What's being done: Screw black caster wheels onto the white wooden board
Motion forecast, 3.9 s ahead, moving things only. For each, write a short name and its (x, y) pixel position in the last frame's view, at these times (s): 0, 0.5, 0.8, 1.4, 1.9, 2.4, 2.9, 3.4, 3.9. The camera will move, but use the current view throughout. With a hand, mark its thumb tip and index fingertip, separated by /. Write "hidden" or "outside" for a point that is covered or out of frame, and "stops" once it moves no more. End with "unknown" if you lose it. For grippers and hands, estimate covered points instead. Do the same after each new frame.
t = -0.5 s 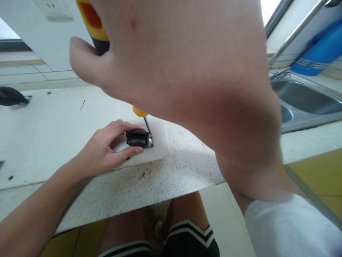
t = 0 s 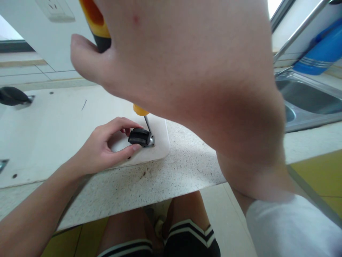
yellow and black screwdriver: hidden hidden (188, 104) (184, 108) (185, 108) (185, 124) hidden hidden hidden
left hand: (139, 145)/(141, 130) (141, 148)/(140, 129) (128, 131)/(131, 117) outside outside unknown

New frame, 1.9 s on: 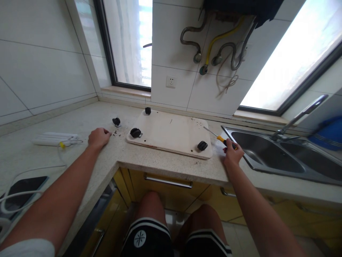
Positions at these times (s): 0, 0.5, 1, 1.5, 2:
yellow and black screwdriver: (221, 139) (227, 144) (233, 200) (237, 212) (233, 208)
small dark screw: hidden hidden (187, 160) (195, 173) (191, 173)
left hand: (116, 131)/(108, 134) (144, 113)/(140, 114) (191, 158)/(190, 154) (193, 173)/(203, 169) (196, 178)/(197, 168)
right hand: (227, 138)/(227, 141) (237, 145)/(232, 148) (251, 216)/(254, 210) (252, 228)/(258, 223) (246, 225)/(250, 213)

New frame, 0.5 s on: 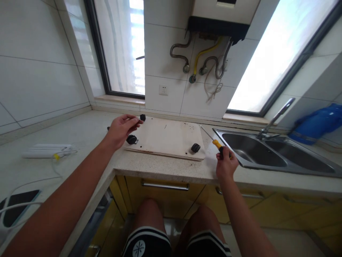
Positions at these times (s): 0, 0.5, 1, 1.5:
yellow and black screwdriver: (217, 144) (223, 193) (227, 203) (224, 200)
small dark screw: hidden (181, 159) (188, 169) (184, 170)
left hand: (139, 119)/(136, 121) (184, 158)/(183, 154) (186, 170)/(194, 165) (188, 174)/(189, 166)
right hand: (226, 145)/(222, 148) (238, 204)/(240, 199) (240, 215)/(245, 211) (235, 214)/(238, 203)

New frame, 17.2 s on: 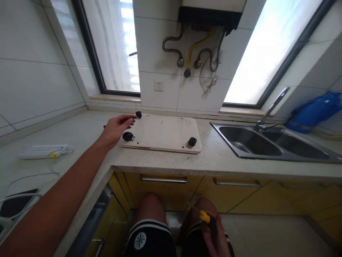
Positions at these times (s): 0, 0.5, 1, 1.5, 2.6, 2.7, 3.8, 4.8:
yellow and black screwdriver: hidden (209, 219) (200, 223) (200, 222) (225, 198) (235, 189) (191, 118) (187, 117)
small dark screw: hidden hidden (188, 170) (188, 174) (208, 161) (216, 157) (190, 132) (188, 133)
left hand: (135, 120)/(134, 120) (185, 157)/(180, 157) (192, 171)/(187, 168) (192, 175)/(190, 173) (197, 146)/(197, 136) (194, 141)/(193, 134) (193, 147)/(193, 132) (194, 147)/(192, 134)

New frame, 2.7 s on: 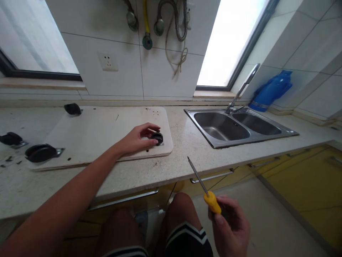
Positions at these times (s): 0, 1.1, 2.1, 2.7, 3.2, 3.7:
yellow and black screwdriver: (212, 202) (148, 108) (140, 107) (138, 120) (145, 118) (136, 120)
black caster wheel: (156, 138) (163, 141) stops
small dark screw: (188, 158) (150, 131) (144, 134) (133, 132) (139, 136) (131, 134)
right hand: (215, 208)/(216, 200) (135, 94)/(138, 85) (129, 105)/(131, 101) (125, 95)/(131, 96) (143, 106)/(130, 95) (125, 102)/(123, 87)

